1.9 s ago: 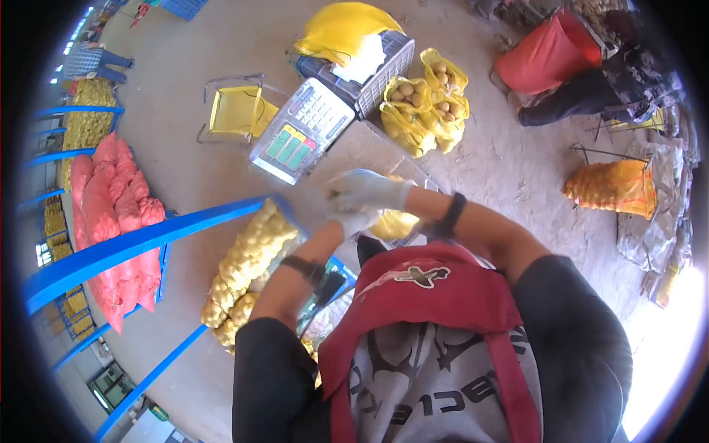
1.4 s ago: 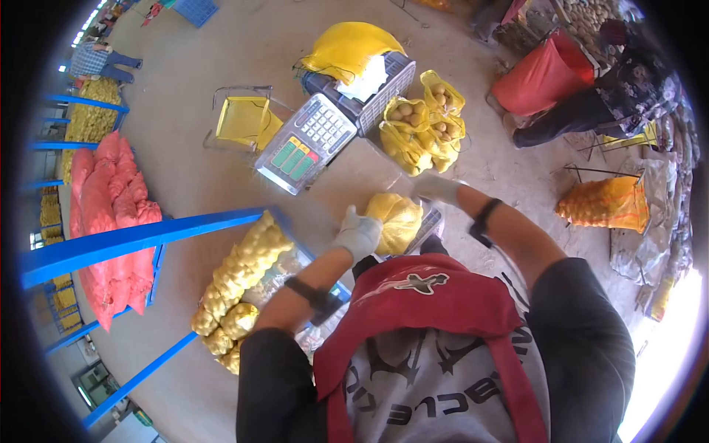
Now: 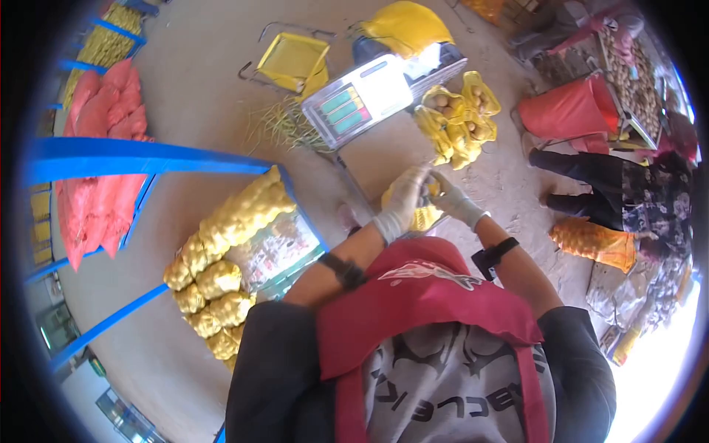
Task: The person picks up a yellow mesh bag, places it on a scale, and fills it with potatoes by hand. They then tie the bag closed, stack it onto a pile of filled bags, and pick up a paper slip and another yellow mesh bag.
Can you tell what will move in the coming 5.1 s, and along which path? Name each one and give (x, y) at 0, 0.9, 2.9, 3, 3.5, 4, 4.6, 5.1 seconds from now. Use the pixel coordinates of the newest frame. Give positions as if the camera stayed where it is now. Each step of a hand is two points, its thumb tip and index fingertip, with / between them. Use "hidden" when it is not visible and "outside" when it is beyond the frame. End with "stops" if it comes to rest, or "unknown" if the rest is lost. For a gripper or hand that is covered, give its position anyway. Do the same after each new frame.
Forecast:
yellow mesh bag of potatoes: (415, 208) (422, 240) (287, 236) stops
yellow mesh bag of potatoes: (470, 137) (470, 137) (470, 137) (470, 137) (476, 131) (513, 139) (528, 191) (443, 199)
left hand: (426, 170)/(433, 180) (426, 268)/(429, 280) (313, 274)/(313, 271) (314, 277)/(311, 276) (489, 175)/(485, 176) (502, 143)/(495, 162) (519, 202)/(512, 209) (415, 204)/(412, 211)
right hand: (427, 202)/(424, 184) (442, 204)/(439, 205) (416, 251)/(412, 246) (459, 240)/(453, 236) (486, 127)/(489, 129) (531, 150)/(523, 148) (568, 205)/(557, 202) (488, 216)/(478, 198)

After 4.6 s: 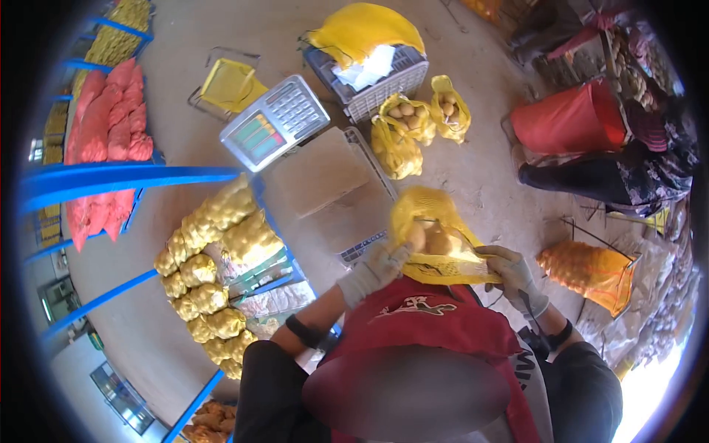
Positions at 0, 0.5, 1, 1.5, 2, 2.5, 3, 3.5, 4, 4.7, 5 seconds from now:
yellow mesh bag of potatoes: (434, 236) (340, 231) (331, 239) (327, 234) (320, 229) (320, 229) (331, 223) (337, 222) (335, 214) stops
potato: hidden hidden hidden hidden hidden hidden hidden hidden (289, 231) (429, 268) (587, 331)
left hand: (410, 250)/(409, 255) (303, 237)/(308, 241) (296, 246)/(293, 241) (282, 234)/(283, 234) (249, 254)/(244, 243) (268, 227)/(251, 216) (280, 221)/(280, 203) (286, 221)/(286, 205) (265, 230)/(264, 209) (331, 242)/(338, 216) (399, 249)/(405, 229)
right hand: (489, 261)/(476, 253) (382, 258)/(379, 235) (345, 220)/(344, 212) (346, 203)/(346, 195) (363, 214)/(363, 195) (295, 225)/(290, 217) (334, 210)/(336, 204) (338, 217)/(342, 202) (289, 247)/(293, 218) (437, 272)/(435, 246) (592, 334)/(592, 330)

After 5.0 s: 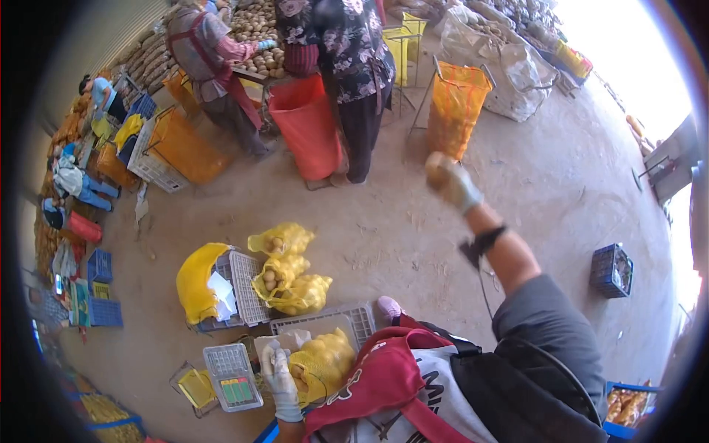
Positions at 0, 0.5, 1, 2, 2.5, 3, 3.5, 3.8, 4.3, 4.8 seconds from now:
yellow mesh bag of potatoes: (319, 365) (319, 365) (319, 365) (308, 374) (302, 378) stops
potato: hidden hidden hidden hidden (263, 403) (267, 386) (180, 404) hidden hidden hidden
left hand: (280, 353)/(275, 344) (308, 375)/(298, 366) (280, 425)/(272, 424) (296, 407)/(287, 401) (277, 429)/(273, 428) (284, 431)/(283, 429) (295, 441)/(295, 437) (315, 433)/(317, 430) (326, 424)/(329, 421) (330, 420)/(332, 418)
right hand: (442, 159)/(437, 160) (414, 251)/(416, 251) (371, 273)/(374, 274) (304, 387)/(303, 377) (250, 396)/(257, 398) (252, 379)/(261, 385) (184, 393)/(176, 382) (228, 312)/(224, 305) (227, 288)/(227, 285) (220, 283)/(219, 279)

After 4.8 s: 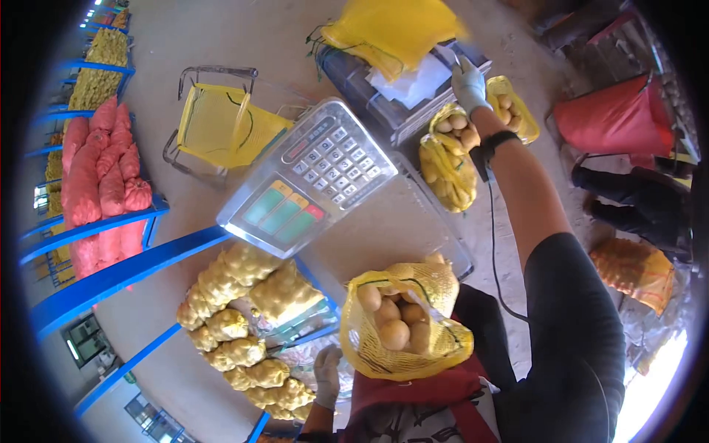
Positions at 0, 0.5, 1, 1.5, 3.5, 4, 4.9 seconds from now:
yellow mesh bag of potatoes: (404, 318) (389, 323) (414, 394) (425, 338) (417, 324) (415, 328) (411, 338)
white paper slip: (439, 66) (376, 343) hidden hidden hidden hidden hidden
left hand: (333, 352)/(335, 347) (352, 353)/(349, 324) outside (415, 303)/(428, 312) (398, 303)/(403, 321) (377, 321)/(412, 331) (429, 352)/(446, 360)
right hand: (452, 65)/(452, 59) (405, 377)/(399, 356) outside/(352, 407) (475, 398)/(456, 415) (399, 343)/(398, 328) (421, 350)/(424, 330) (437, 386)/(435, 377)

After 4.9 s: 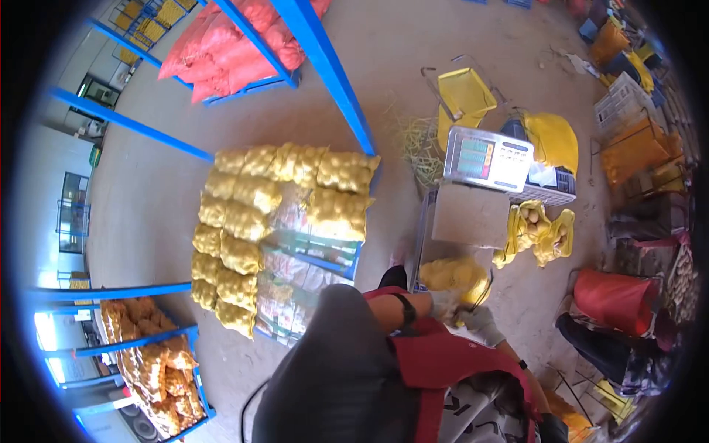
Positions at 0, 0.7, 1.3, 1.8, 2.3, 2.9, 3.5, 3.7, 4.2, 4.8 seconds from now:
yellow mesh bag of potatoes: (454, 281) (404, 316) (294, 226) (296, 204) (298, 209) (304, 213) (295, 208) stops
left hand: (466, 293)/(468, 308) (354, 334)/(361, 333) (251, 215)/(255, 213) (288, 195)/(276, 191) (285, 206)/(270, 200) (274, 193)/(265, 192) (283, 212)/(275, 209) (293, 280)/(293, 282) (265, 277)/(270, 278) (253, 232)/(258, 235)
right hand: (460, 315)/(459, 312) (424, 300)/(407, 303) (302, 201)/(299, 204) (319, 220)/(326, 220) (315, 207)/(316, 194) (321, 210)/(320, 194) (321, 211)/(322, 196) (323, 205)/(327, 194) (355, 219)/(363, 218) (291, 186)/(293, 190)

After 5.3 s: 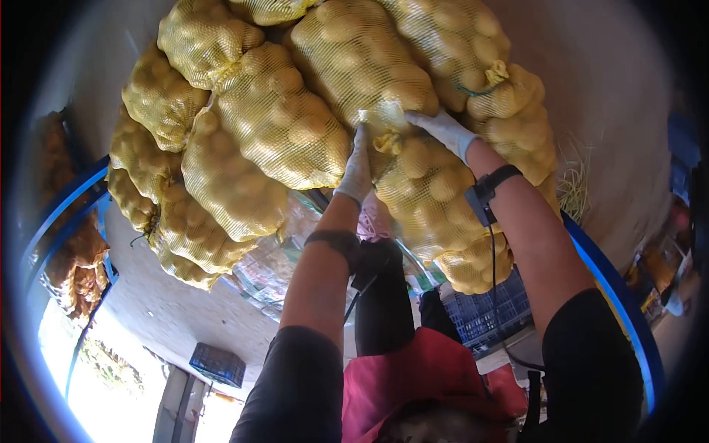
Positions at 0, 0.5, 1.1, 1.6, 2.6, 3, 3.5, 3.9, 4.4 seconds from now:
yellow mesh bag of potatoes: (427, 199) (427, 199) (439, 187) (433, 182) (476, 251) stops
yellow mesh bag of potatoes: (363, 66) (362, 75) (379, 101) (373, 77) (373, 77) (373, 77) (373, 77) (373, 77) hidden
left hand: (360, 129)/(373, 135) (337, 121)/(356, 114) (398, 145)/(395, 141) (403, 192)/(417, 201) (282, 396)/(280, 392) (344, 440)/(342, 427) (327, 430)/(321, 423) (428, 432)/(422, 424) (486, 426)/(481, 420)
right hand: (406, 112)/(417, 109) (414, 94)/(410, 93) (452, 132)/(457, 116) (482, 191)/(477, 177) (488, 383)/(490, 373) (479, 408)/(476, 401) (440, 428)/(439, 423) (478, 432)/(477, 426) (537, 367)/(540, 363)

